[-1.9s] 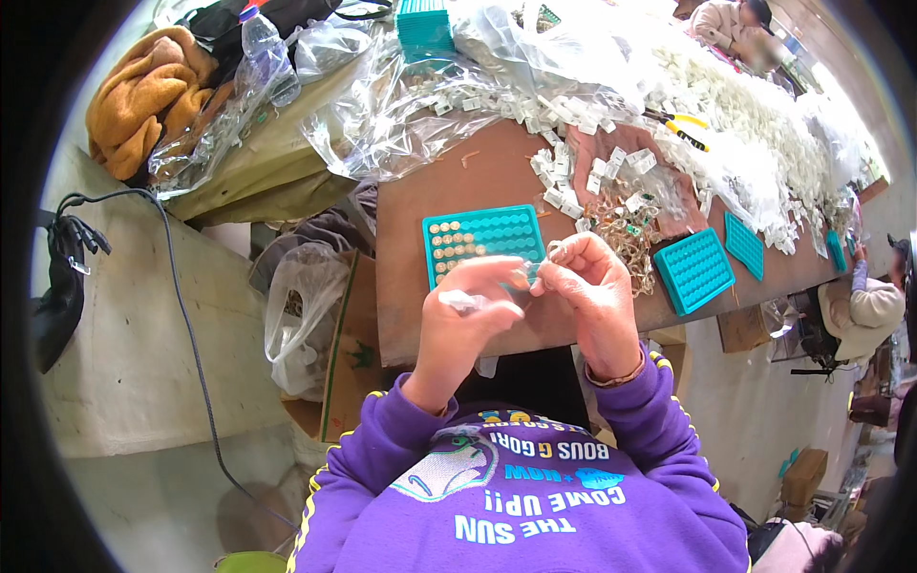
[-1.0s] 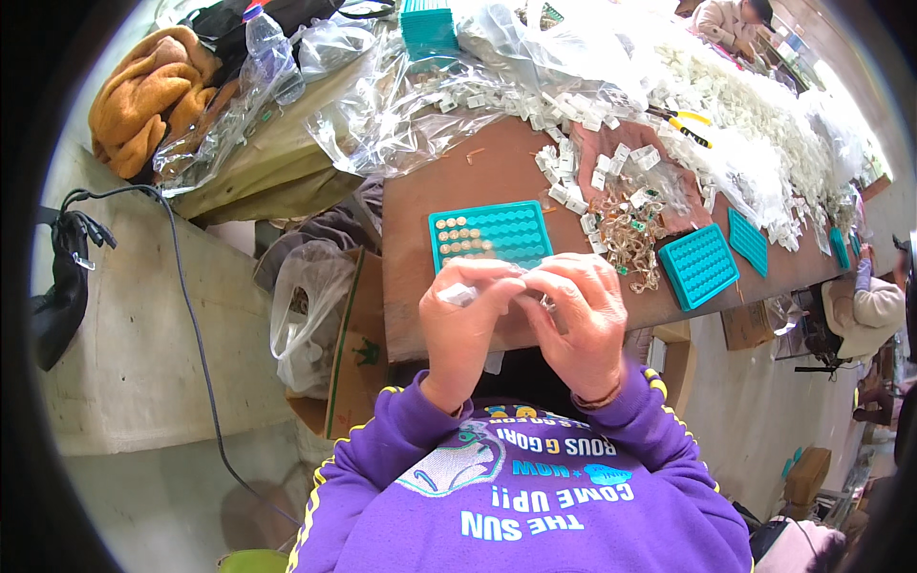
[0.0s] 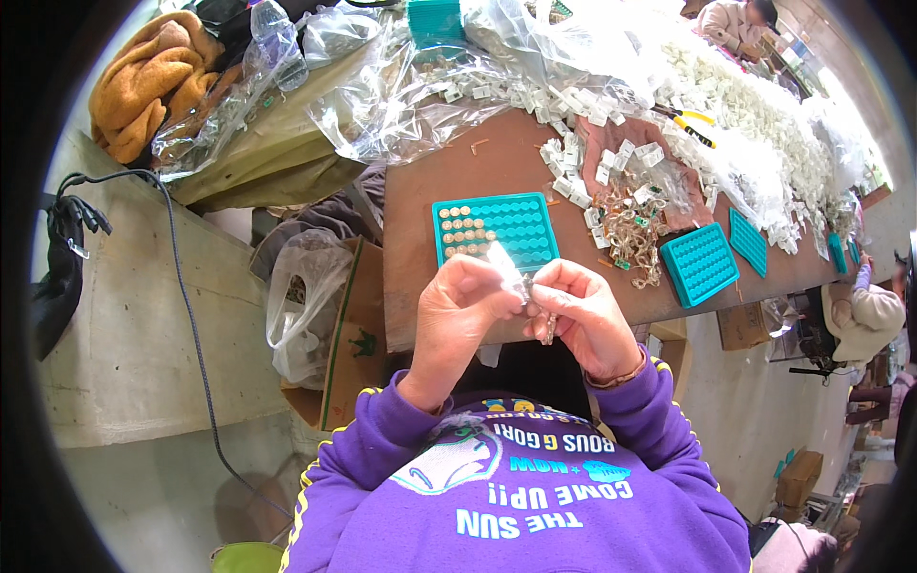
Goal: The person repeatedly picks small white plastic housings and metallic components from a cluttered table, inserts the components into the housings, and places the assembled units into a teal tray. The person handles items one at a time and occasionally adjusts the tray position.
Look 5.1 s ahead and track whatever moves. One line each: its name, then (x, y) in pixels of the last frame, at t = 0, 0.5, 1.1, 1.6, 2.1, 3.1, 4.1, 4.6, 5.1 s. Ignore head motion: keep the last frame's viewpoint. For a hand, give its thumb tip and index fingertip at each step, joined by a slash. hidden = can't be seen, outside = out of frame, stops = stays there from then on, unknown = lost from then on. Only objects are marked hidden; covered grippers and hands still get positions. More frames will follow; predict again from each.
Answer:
white plastic battery housing: (507, 272) (536, 305) (514, 289) (505, 286) (435, 266) (448, 269) (478, 276) (457, 270) (454, 272)
coiled LED wire with circuit board: (545, 317) (540, 375) (528, 357) (518, 342) (466, 311) (467, 325) (481, 335) (473, 330) (465, 331)
left hand: (515, 299)/(496, 284) (531, 339)/(523, 319) (520, 311)/(505, 300) (503, 304)/(490, 294) (427, 280)/(431, 276) (434, 285)/(440, 274) (462, 291)/(470, 286) (437, 281)/(453, 278) (439, 284)/(447, 278)
right hand: (544, 288)/(536, 289) (539, 333)/(547, 325) (534, 328)/(537, 317) (525, 327)/(523, 328) (532, 263)/(530, 249) (508, 233)/(504, 225) (501, 292)/(486, 274) (498, 259)/(488, 234) (486, 241)/(486, 232)

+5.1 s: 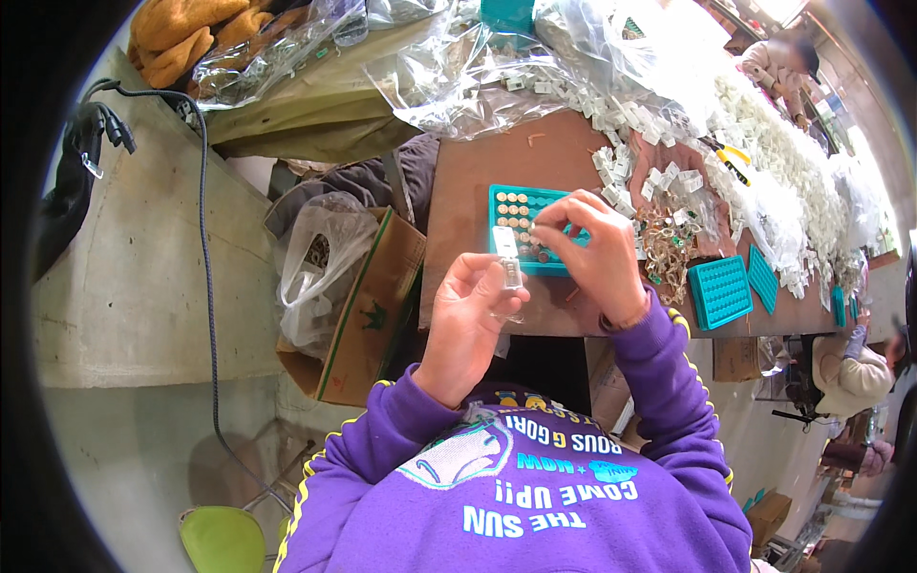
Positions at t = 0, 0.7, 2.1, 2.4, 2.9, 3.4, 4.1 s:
white plastic battery housing: (507, 256) (528, 267) (577, 302) (560, 290) (535, 285) (535, 284) (558, 292)
coiled LED wire with circuit board: (509, 317) (529, 331) hidden hidden (501, 283) (498, 283) hidden
left hand: (491, 266)/(497, 261) (511, 278)/(517, 276) (556, 290)/(578, 287) (541, 286)/(547, 271) (513, 281)/(520, 265) (512, 281)/(520, 266) (538, 285)/(548, 273)
right hand: (540, 232)/(543, 223) (551, 303)/(540, 275) (573, 307)/(582, 282) (622, 252)/(624, 230) (601, 193)/(600, 194) (598, 189)/(598, 186) (607, 245)/(602, 238)

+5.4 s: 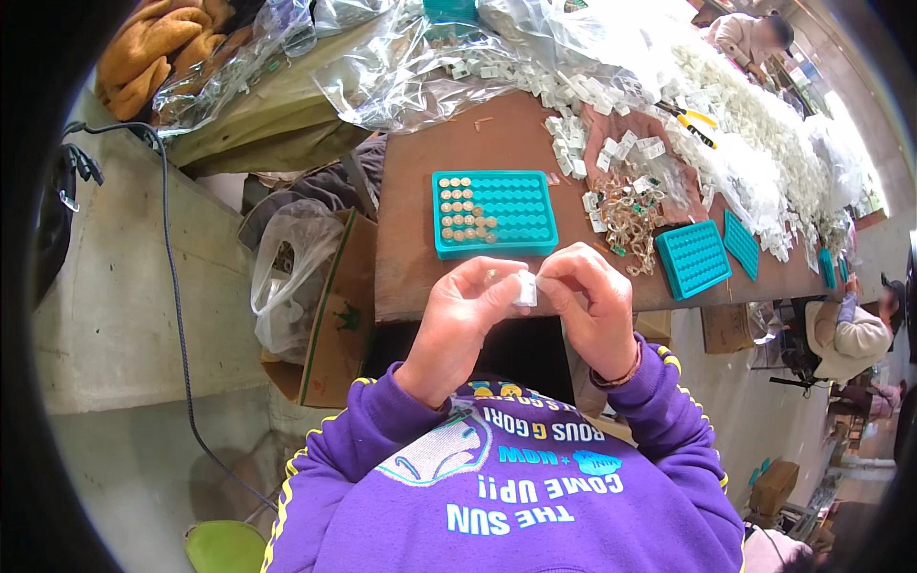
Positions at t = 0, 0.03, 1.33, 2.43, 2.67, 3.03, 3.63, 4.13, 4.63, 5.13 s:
white plastic battery housing: hidden hidden hidden hidden hidden (545, 82) (478, 230) (474, 247) (459, 270) (466, 276)
coiled LED wire with circuit board: hidden hidden hidden hidden hidden hidden (620, 145) (574, 251) (553, 269) (563, 276)
left hand: (511, 278)/(521, 267) (512, 279)/(522, 268) (515, 283)/(525, 279) (546, 127)/(561, 117) (542, 128)/(547, 123) (539, 104)/(531, 84) (514, 236)/(522, 222) (522, 238)/(532, 218) (513, 258)/(516, 234) (525, 267)/(521, 241)
right hand: (545, 283)/(547, 277) (546, 282)/(548, 277) (544, 291)/(549, 289) (616, 306)/(620, 301) (634, 302)/(637, 299) (636, 170)/(635, 162) (650, 134)/(643, 134) (589, 234)/(580, 223) (558, 272)/(553, 258) (578, 269)/(592, 245)

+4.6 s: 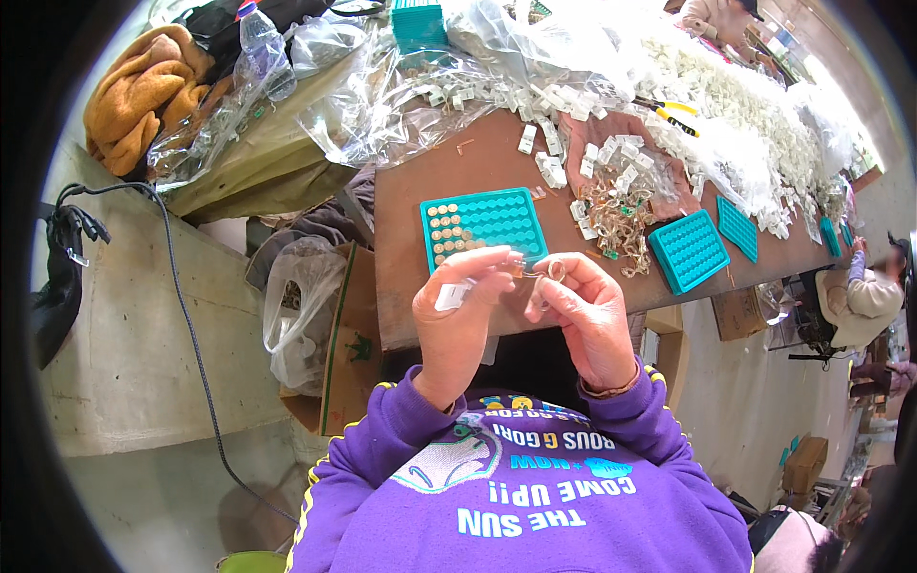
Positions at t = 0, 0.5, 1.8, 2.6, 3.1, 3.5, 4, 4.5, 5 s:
white plastic battery housing: (453, 295) (460, 300) (536, 278) (528, 284) (526, 285) (554, 326) (516, 285) (512, 287) (507, 284)
coiled LED wire with circuit board: (543, 284) (553, 289) (549, 319) (551, 299) (549, 345) (550, 400) (542, 342) (533, 341) (522, 337)
left hand: (503, 277)/(502, 255) (516, 284)/(508, 260) (529, 295)/(540, 272) (526, 304)/(515, 291) (526, 310)/(518, 295) (549, 348)/(542, 331) (523, 310)/(510, 299) (520, 315)/(506, 303) (498, 292)/(501, 295)
right hand: (548, 285)/(542, 272) (566, 280)/(577, 255) (559, 319)/(550, 312) (564, 285)/(552, 290) (544, 311)/(536, 306) (552, 348)/(553, 332) (531, 333)/(536, 323) (536, 331)/(538, 320) (515, 322)/(520, 321)

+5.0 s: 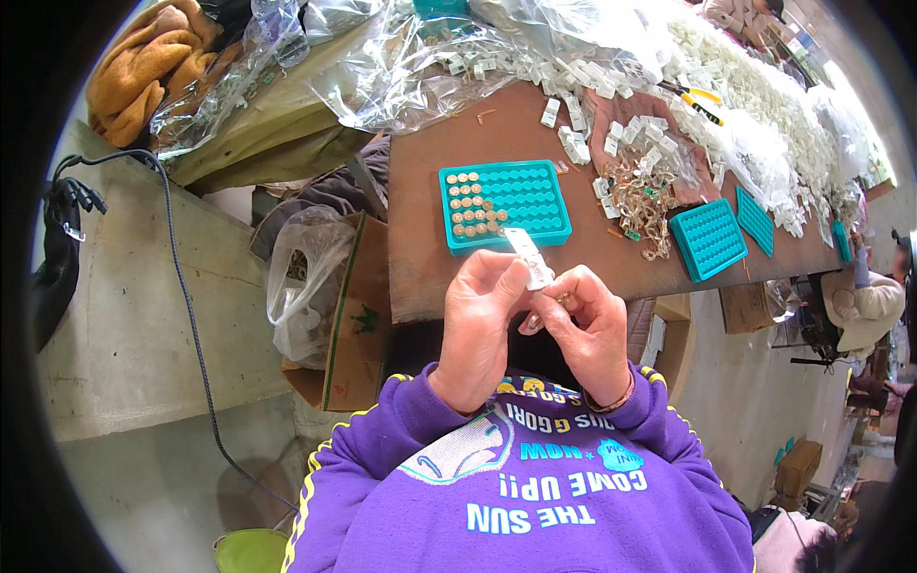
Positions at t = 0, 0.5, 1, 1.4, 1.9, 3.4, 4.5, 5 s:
white plastic battery housing: (529, 258) (474, 244) (450, 248) (460, 246) (457, 246) (491, 256) (483, 254) (479, 259)
coiled LED wire with circuit board: (542, 315) (509, 287) hidden hidden hidden (498, 314) hidden (494, 320)
left hand: (520, 266)/(523, 270) (452, 253)/(466, 252) (432, 258)/(441, 257) (444, 259)/(449, 255) (440, 255)/(450, 251) (475, 266)/(485, 260) (469, 263)/(476, 261) (464, 270)/(472, 267)
right hand: (535, 299)/(540, 298) (528, 284)/(528, 272) (512, 214)/(512, 204) (516, 194)/(509, 187) (507, 218)/(511, 211) (509, 266)/(498, 251) (499, 264)/(503, 256) (507, 288)/(500, 271)

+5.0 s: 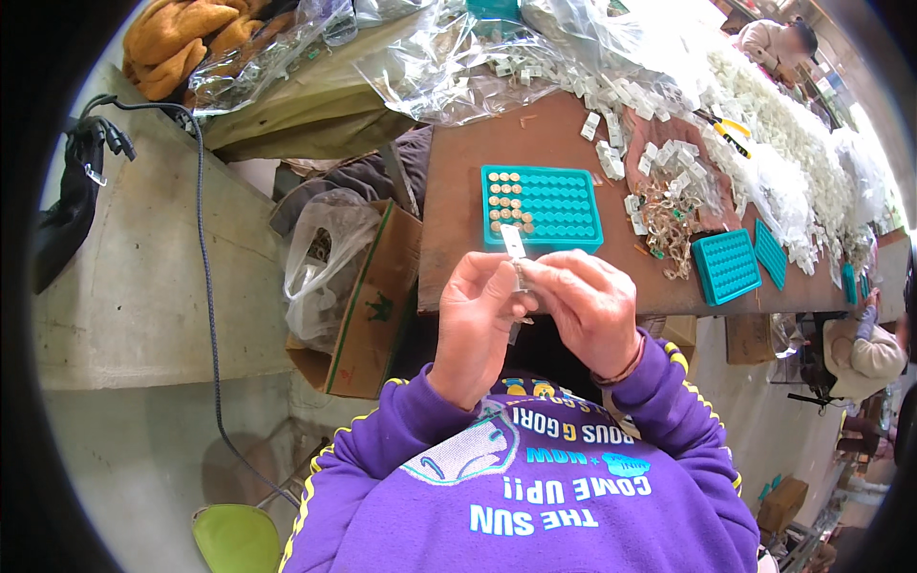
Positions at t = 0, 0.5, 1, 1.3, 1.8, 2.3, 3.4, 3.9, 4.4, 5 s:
white plastic battery housing: (516, 256) (563, 277) (548, 280) (552, 283) (567, 282) (540, 267) (538, 262) (577, 270) (583, 282) (579, 277)
coiled LED wire with circuit board: (523, 318) (541, 332) (538, 313) (547, 313) (559, 313) (544, 304) (525, 297) (559, 297) (559, 301) (559, 308)
left hand: (501, 266)/(507, 264) (541, 275)/(562, 268) (526, 256)/(559, 252) (529, 260)/(559, 248) (554, 283)/(563, 270) (517, 260)/(533, 249) (520, 255)/(531, 243) (558, 256)/(575, 245) (567, 268)/(583, 254) (561, 266)/(577, 257)
right hand: (539, 288)/(536, 271) (565, 264)/(552, 249) (546, 293)/(551, 260) (552, 295)/(555, 262) (566, 291)/(571, 267) (627, 205)/(622, 193) (624, 213)/(624, 201) (613, 270)/(602, 256) (606, 282)/(599, 266) (598, 277)/(606, 274)

